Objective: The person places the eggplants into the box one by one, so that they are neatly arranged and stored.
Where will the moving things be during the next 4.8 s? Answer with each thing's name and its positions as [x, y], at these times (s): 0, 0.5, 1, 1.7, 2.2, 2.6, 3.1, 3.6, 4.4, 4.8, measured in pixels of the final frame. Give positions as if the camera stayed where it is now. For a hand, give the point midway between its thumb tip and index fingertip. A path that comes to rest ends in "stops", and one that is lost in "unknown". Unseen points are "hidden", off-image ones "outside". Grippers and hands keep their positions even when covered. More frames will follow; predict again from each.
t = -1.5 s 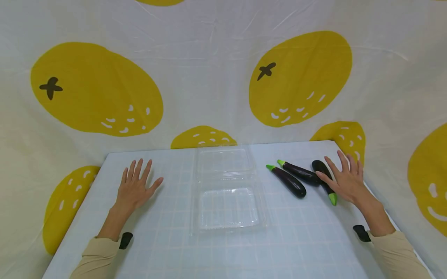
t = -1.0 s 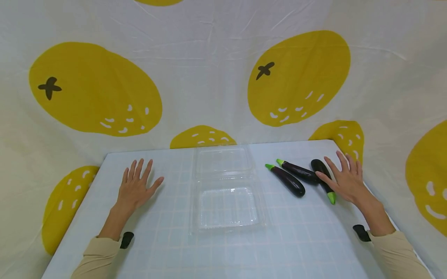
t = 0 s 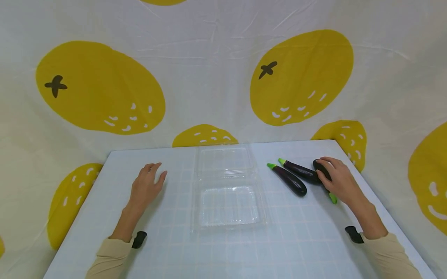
dark purple eggplant with green stem: [288, 180] [288, 180] [288, 180] [288, 180] [288, 179] [287, 179] [287, 176] [285, 171] [272, 170] [262, 172]
left hand: [160, 170] [170, 171] [181, 173] [194, 179] [196, 182] stops
right hand: [319, 169] [311, 170] [301, 173] [290, 179] [290, 181] [291, 180] [292, 178] [290, 173] [276, 173] [267, 176]

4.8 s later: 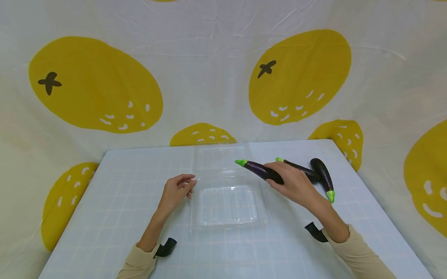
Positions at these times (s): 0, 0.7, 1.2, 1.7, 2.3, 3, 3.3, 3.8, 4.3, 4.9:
dark purple eggplant with green stem: [261, 171] [241, 181] [232, 191] [226, 200] [226, 210] [225, 215] stops
right hand: [266, 175] [247, 185] [237, 194] [231, 203] [230, 212] [229, 214] [228, 214] [231, 207] [244, 196] [259, 181]

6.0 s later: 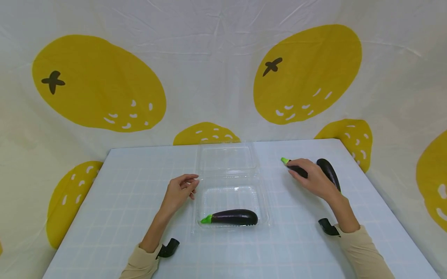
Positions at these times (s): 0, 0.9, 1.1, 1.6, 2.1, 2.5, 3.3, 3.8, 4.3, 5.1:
dark purple eggplant with green stem: [304, 172] [304, 172] [304, 172] [304, 172] [303, 172] [301, 173] [290, 170] [279, 171] [268, 174] [244, 182]
right hand: [290, 171] [304, 174] [305, 174] [306, 173] [304, 174] [302, 174] [292, 172] [281, 173] [269, 176] [246, 184]

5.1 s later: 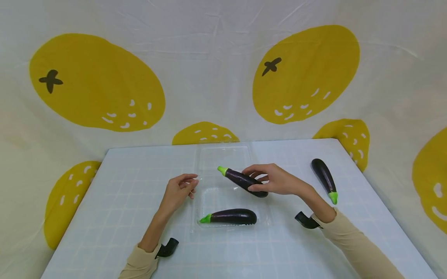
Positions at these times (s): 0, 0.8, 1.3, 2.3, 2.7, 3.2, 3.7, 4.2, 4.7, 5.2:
dark purple eggplant with green stem: [244, 181] [231, 195] [231, 200] stops
right hand: [246, 184] [233, 197] [232, 200] [233, 198] [240, 192] [253, 186] [268, 182] [284, 179] [296, 179] [310, 179]

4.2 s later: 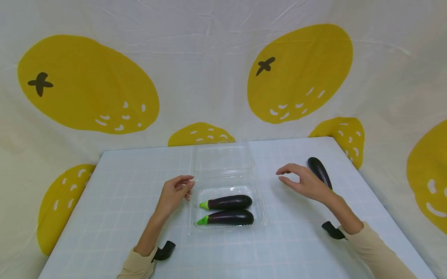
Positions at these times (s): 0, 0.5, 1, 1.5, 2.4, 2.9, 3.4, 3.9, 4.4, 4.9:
dark purple eggplant with green stem: [323, 176] [323, 176] [323, 176] [323, 176] [318, 177] [315, 177] [311, 176] [312, 172] [309, 170] [306, 168]
right hand: [280, 179] [292, 178] [306, 178] [316, 178] [322, 176] [319, 179] [316, 177] [314, 175] [311, 173] [306, 169]

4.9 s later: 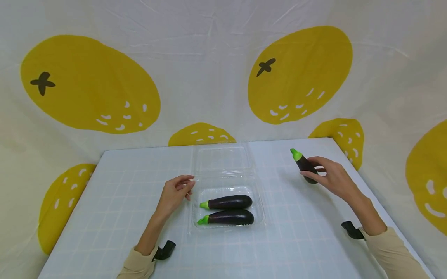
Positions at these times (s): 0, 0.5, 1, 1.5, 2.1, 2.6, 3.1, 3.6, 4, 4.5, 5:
dark purple eggplant with green stem: [306, 167] [297, 165] [283, 164] [271, 165] [253, 170] [239, 177] [232, 183] [227, 188] [225, 191] [226, 190] [228, 189]
right hand: [306, 170] [297, 168] [284, 167] [270, 168] [252, 173] [239, 181] [230, 187] [226, 192] [225, 193] [229, 192] [241, 179]

